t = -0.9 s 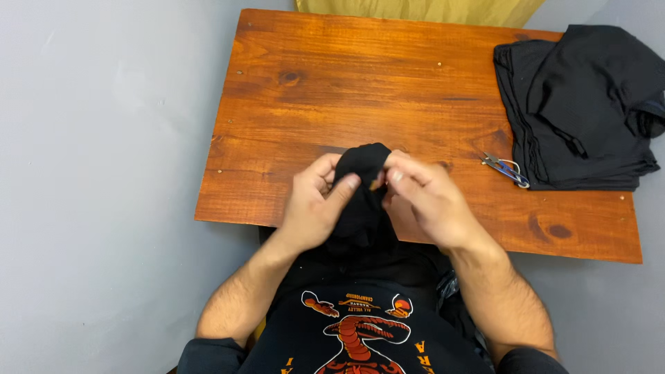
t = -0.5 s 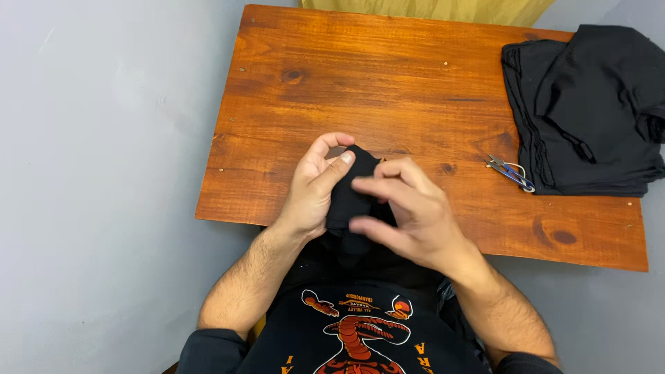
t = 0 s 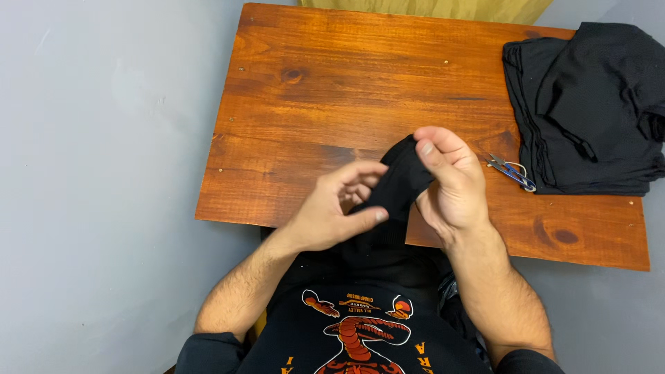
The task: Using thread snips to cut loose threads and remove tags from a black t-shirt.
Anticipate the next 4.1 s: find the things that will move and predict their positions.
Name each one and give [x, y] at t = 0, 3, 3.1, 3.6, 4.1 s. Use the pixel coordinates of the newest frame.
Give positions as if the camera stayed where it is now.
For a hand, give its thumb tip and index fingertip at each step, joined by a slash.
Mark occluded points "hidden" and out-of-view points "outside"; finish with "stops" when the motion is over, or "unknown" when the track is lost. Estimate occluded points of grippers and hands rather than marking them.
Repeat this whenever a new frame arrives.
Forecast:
black t-shirt: [384, 203] [398, 151] [379, 171] [379, 160] [363, 170]
left hand: [389, 220]/[388, 172] [202, 25]/[235, 21] [191, 137]/[222, 131] [223, 220]/[243, 211] [378, 258]/[378, 251]
right hand: [421, 151]/[419, 140] [658, 182]/[660, 199] [620, 185]/[622, 206] [497, 272]/[501, 262] [493, 253]/[495, 250]

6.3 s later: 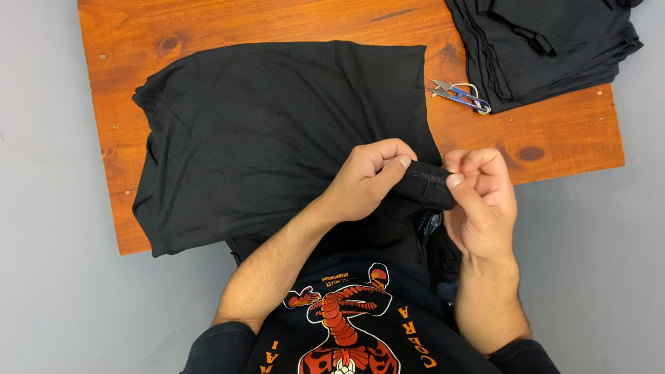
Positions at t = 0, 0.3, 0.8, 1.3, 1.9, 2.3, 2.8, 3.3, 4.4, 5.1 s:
blue thread snips: [459, 96] [459, 96] [457, 94] [430, 203] [401, 214] [433, 209] [432, 201] [435, 216] [420, 209] [419, 211]
left hand: [406, 163]/[418, 176] [399, 163]/[417, 155] [396, 172]/[403, 160] [385, 166]/[389, 158] [394, 170]/[396, 160] [393, 168]/[394, 160] [397, 194]/[399, 171] [397, 193]/[406, 167] [390, 188]/[398, 157] [389, 187]/[397, 155]
right hand: [452, 179]/[474, 176] [439, 173]/[459, 170] [456, 104]/[451, 95] [419, 212]/[433, 187] [393, 197]/[402, 193] [426, 207]/[449, 189] [413, 196]/[417, 186] [390, 206]/[403, 191] [405, 205]/[414, 191] [411, 200]/[413, 196]

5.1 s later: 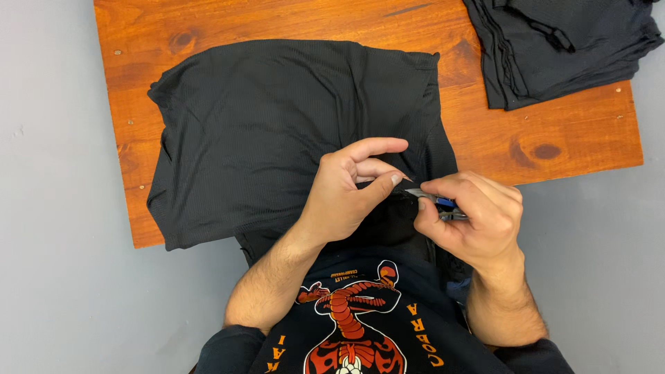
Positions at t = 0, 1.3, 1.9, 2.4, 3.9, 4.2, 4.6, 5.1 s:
black t-shirt: [296, 140] [323, 158] [281, 129] [283, 129] [290, 133] [307, 141] stops
blue thread snips: [439, 202] hidden [384, 144] [375, 178] [403, 194] [432, 161] [406, 174] [420, 178]
left hand: [400, 182]/[409, 149] [177, 179]/[172, 165] [305, 157]/[308, 135] [328, 164]/[321, 133] [308, 179]/[313, 168] [227, 205]/[204, 189] [191, 194]/[189, 184] [240, 179]/[244, 175]

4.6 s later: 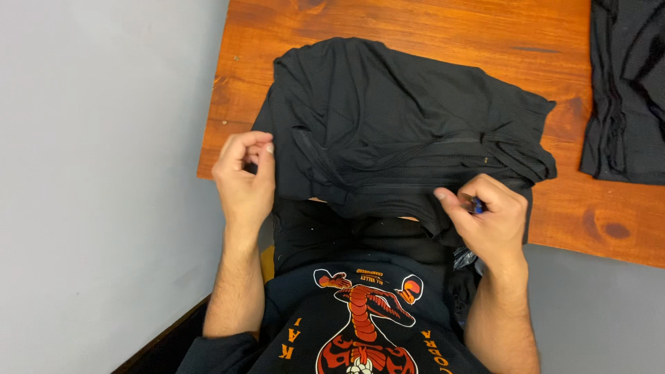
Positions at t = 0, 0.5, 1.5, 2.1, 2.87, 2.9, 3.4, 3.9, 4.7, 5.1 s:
black t-shirt: [400, 140] [393, 143] [395, 149] [407, 138] [408, 121] [408, 119] [430, 129] [417, 117] [407, 130] [415, 116]
blue thread snips: [475, 206] [486, 214] [545, 197] [546, 196] [548, 196] [554, 196] [610, 167] outside [538, 52] [569, 42]
left hand: [269, 151]/[272, 142] [315, 154]/[320, 151] [281, 193]/[276, 179] [190, 76]/[205, 74] [254, 159]/[264, 142] [252, 160]/[263, 146] [260, 185]/[260, 177] [216, 27]/[241, 22] [360, 34]/[351, 13] outside
right hand: [441, 193]/[465, 216] [454, 198]/[475, 222] [529, 178]/[544, 176] [650, 142]/[664, 148] [523, 192]/[536, 178] [524, 193]/[546, 177] [586, 242]/[595, 237] [662, 123]/[651, 114] [512, 56]/[527, 46] [553, 30]/[564, 47]

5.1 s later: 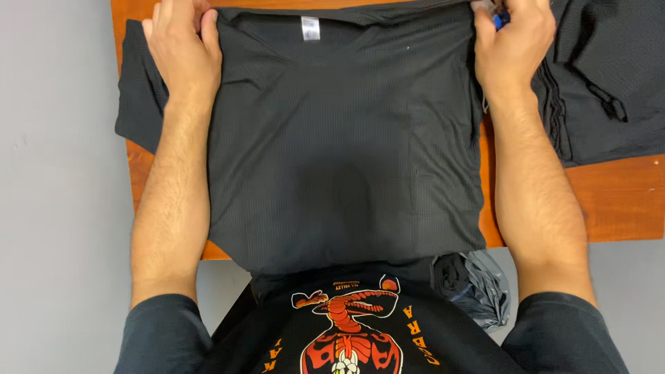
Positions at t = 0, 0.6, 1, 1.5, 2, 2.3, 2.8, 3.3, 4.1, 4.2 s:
black t-shirt: [343, 140] [331, 134] [333, 139] [333, 139] [334, 147] [331, 195] [337, 99] [333, 108] [335, 124] [334, 126]
blue thread snips: [498, 19] [473, 27] [533, 54] [551, 186] [565, 192] stops
left hand: [208, 10]/[205, 16] [415, 183]/[406, 175] [361, 225]/[355, 233] [192, 251]/[191, 250] [183, 227]/[178, 217] outside/[14, 223] [171, 92]/[143, 65] [205, 180]/[194, 187] [181, 189]/[166, 192] [179, 201]/[171, 208]
right hand: outside/[498, 17] [454, 23]/[458, 19] [500, 48]/[506, 38] [527, 191]/[544, 173] [492, 195]/[501, 195] outside [539, 65]/[557, 38] [485, 184]/[497, 190] [517, 201]/[516, 194] [507, 207]/[506, 200]

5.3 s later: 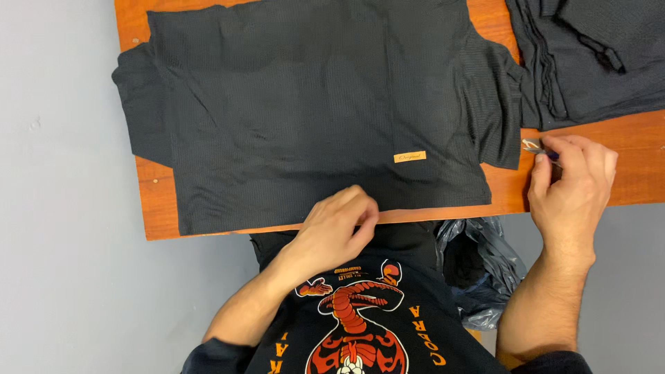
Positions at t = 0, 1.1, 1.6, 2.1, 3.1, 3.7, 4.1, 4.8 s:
black t-shirt: [322, 116] [321, 114] [327, 113] [321, 111] [317, 113] [320, 113] [327, 108] [310, 156]
left hand: [370, 216]/[369, 221] [408, 145]/[399, 146] [364, 186]/[345, 202] [310, 219]/[309, 217] [389, 187]/[393, 193] [288, 225]/[277, 222] [220, 207]/[223, 191] [193, 233]/[201, 234]
right hand: [547, 159]/[547, 144] [541, 164]/[540, 150] [542, 167]/[542, 153] [472, 199]/[472, 194] [477, 206]/[477, 203] [485, 200]/[484, 189] [553, 164]/[550, 163] [549, 188]/[544, 175]

